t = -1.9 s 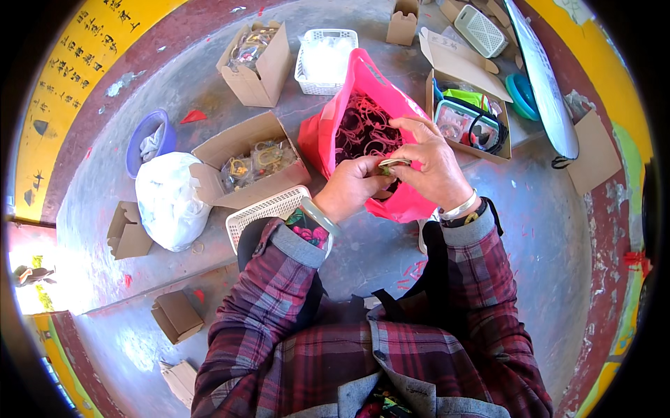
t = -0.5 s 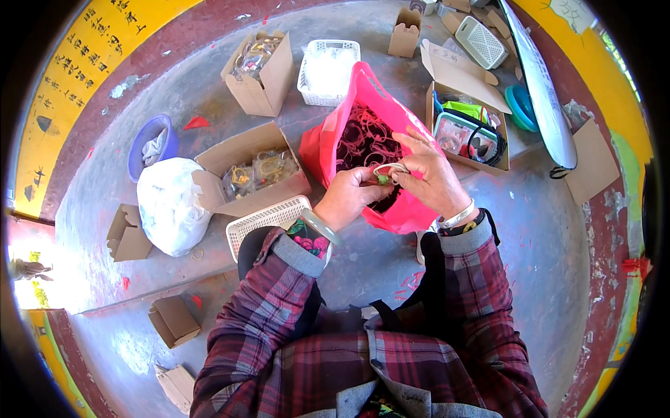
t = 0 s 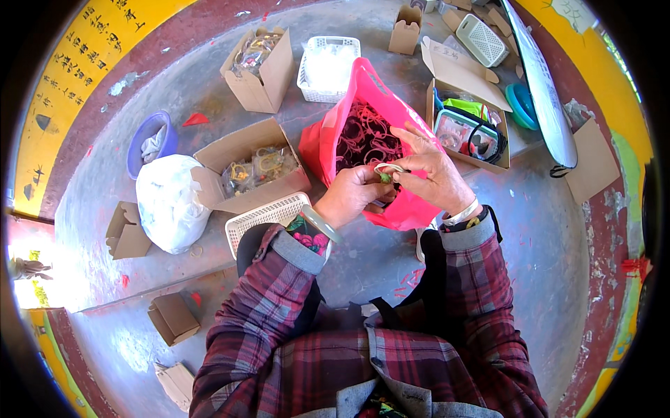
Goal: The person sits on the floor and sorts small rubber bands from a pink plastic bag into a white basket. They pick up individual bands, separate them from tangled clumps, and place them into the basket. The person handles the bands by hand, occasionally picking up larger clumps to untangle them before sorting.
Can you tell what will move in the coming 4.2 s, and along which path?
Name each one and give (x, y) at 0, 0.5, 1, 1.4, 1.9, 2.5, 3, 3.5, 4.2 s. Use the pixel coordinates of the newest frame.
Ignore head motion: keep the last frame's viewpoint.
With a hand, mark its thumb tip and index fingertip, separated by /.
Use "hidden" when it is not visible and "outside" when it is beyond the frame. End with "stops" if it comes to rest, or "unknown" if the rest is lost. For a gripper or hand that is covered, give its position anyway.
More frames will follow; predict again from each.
beige cord bracelet with green charm: (388, 171) (391, 170) (393, 172) (393, 176) (394, 172) (395, 181) (396, 180) (392, 161) (361, 157)
left hand: (392, 186)/(395, 185) (391, 186)/(396, 181) (393, 187)/(397, 183) (393, 189)/(397, 178) (393, 184)/(397, 163) (392, 194)/(393, 167) (388, 197)/(390, 166) (379, 156)/(361, 128) (339, 136)/(353, 127)
right hand: (401, 176)/(389, 167) (402, 176)/(392, 167) (402, 179)/(395, 170) (400, 184)/(393, 178) (397, 181)/(393, 174) (402, 185)/(396, 180) (393, 185)/(392, 184) (405, 155)/(397, 150) (385, 158)/(386, 144)

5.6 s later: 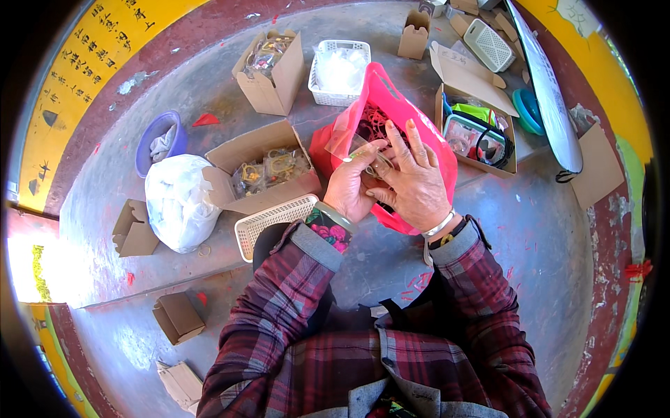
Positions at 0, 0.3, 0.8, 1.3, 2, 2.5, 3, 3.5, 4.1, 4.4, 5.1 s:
beige cord bracelet with green charm: (377, 164) (375, 162) (376, 163) (379, 161) (372, 159) (372, 157) (373, 157) (372, 160) (367, 164) (368, 161) (365, 155)
left hand: (370, 145)/(386, 142) (361, 140)/(385, 141) (360, 138)/(388, 139) (359, 139)/(388, 136) (347, 137)/(373, 130) (348, 136)/(374, 128) (346, 136)/(374, 127) (359, 139)/(377, 133) (355, 138)/(368, 130) (368, 143)/(385, 138) (373, 145)/(388, 140)
right hand: (375, 191)/(374, 154) (382, 179)/(382, 159) (387, 175)/(387, 166) (388, 176)/(392, 170) (388, 170)/(392, 168) (384, 170)/(383, 162) (388, 166)/(391, 166) (385, 171)/(377, 160) (372, 188)/(366, 159) (373, 190)/(371, 154) (373, 189)/(373, 154)

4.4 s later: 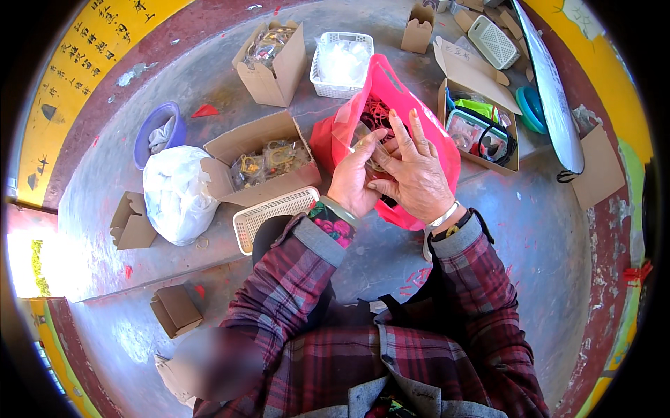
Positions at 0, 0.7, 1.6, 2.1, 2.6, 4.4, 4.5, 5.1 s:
beige cord bracelet with green charm: (370, 154) (367, 148) (368, 144) (367, 146) (359, 134) (399, 161) (400, 163) (399, 170)
small clear self-seal pouch: (358, 143) (360, 144) (364, 143) (363, 146) (347, 133) (399, 158) (400, 160) (399, 166)
left hand: (371, 135)/(387, 131) (375, 138)/(390, 133) (374, 138)/(383, 133) (370, 135)/(382, 133) (338, 123)/(354, 114) (391, 151)/(399, 148) stops
right hand: (375, 183)/(374, 147) (374, 183)/(375, 146) (377, 185)/(379, 147) (376, 189)/(374, 143) (407, 148)/(412, 135) (417, 155)/(412, 154) stops

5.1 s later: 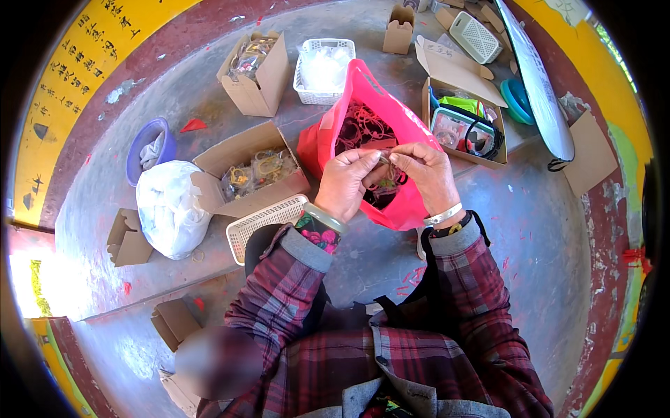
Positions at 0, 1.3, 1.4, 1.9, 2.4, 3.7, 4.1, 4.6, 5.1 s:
beige cord bracelet with green charm: (383, 172) (387, 186) (387, 191) (388, 190) (389, 189) hidden (402, 187) (402, 197) (409, 200)
small clear self-seal pouch: (383, 168) (387, 180) (387, 184) (388, 185) (389, 185) hidden (402, 186) (402, 197) (409, 200)
left hand: (371, 153)/(382, 152) (383, 162)/(396, 160) (387, 165)/(400, 161) (388, 170)/(401, 163) (389, 170)/(400, 164) (398, 184)/(406, 175) (400, 174)/(411, 173) (393, 171)/(405, 171) (400, 174)/(414, 176)
right hand: (396, 155)/(392, 153) (403, 159)/(403, 152) (399, 164)/(396, 157) (401, 166)/(398, 158) (402, 170)/(399, 162) (408, 175)/(412, 176) (444, 161)/(440, 158) (484, 254)/(483, 251) (491, 269)/(491, 269)

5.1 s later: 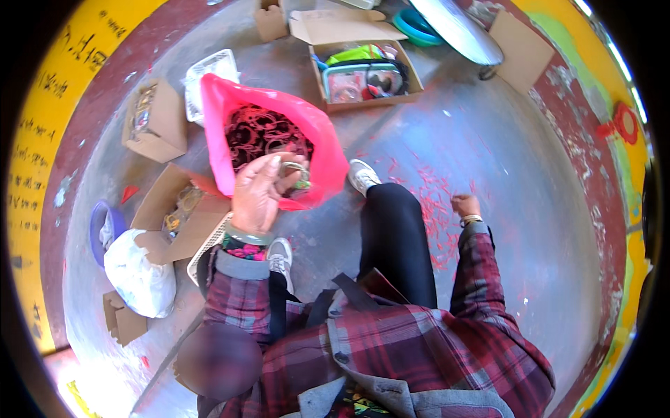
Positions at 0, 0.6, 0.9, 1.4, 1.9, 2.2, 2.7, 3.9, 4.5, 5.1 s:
beige cord bracelet with green charm: (294, 178) (292, 172) (299, 176) (303, 176) (303, 176) (299, 171) (300, 174) (272, 186) (172, 224) (172, 224)
small clear self-seal pouch: (294, 178) (292, 172) (298, 174) (303, 176) (303, 176) (299, 171) (300, 174) (272, 186) (172, 224) (172, 224)
left hand: (272, 159)/(289, 153) (265, 159)/(278, 154) (276, 161)/(284, 157) (267, 163)/(281, 156) (274, 161)/(283, 158) (274, 159)/(282, 155) (273, 162)/(281, 160) (239, 189)/(243, 185) (148, 234)/(147, 231) (221, 260)/(219, 259)
right hand: (451, 198)/(452, 198) (291, 153)/(289, 152) (295, 156)/(290, 151) (303, 158)/(294, 158) (301, 157)/(290, 155) (295, 151)/(290, 145) (294, 155)/(293, 156) (289, 163)/(289, 165) (297, 152)/(299, 161) (303, 153)/(303, 160)

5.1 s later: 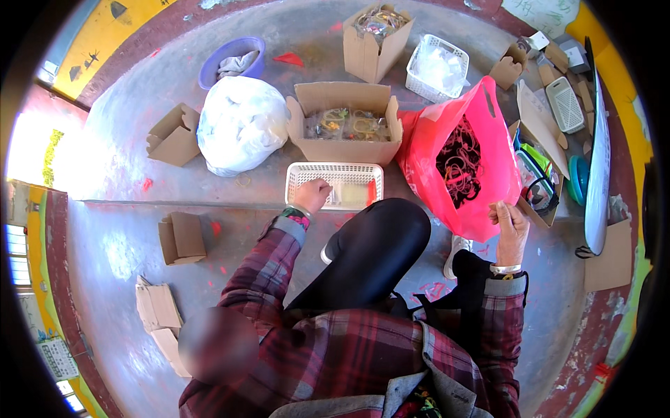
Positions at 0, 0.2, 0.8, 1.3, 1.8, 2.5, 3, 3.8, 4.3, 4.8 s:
small clear self-seal pouch: (357, 193) (357, 193) (357, 193) (360, 191) (389, 160) (493, 180) (493, 175) (493, 179) (490, 177) (483, 200)
left hand: (331, 189)/(326, 186) (348, 196)/(343, 182) (351, 196)/(347, 174) (352, 189)/(351, 182) (370, 164)/(375, 164) (484, 173)/(485, 173) (484, 172)/(484, 174) (477, 171)/(476, 168) (481, 187)/(491, 180) (477, 201)/(481, 186)
right hand: (501, 203)/(492, 206) (498, 204)/(489, 207) (491, 206)/(484, 212) (487, 208)/(480, 213) (478, 202)/(473, 202) (501, 183)/(497, 181) (499, 184)/(497, 178) (510, 183)/(511, 176) (500, 185)/(490, 183) (491, 202)/(490, 200)

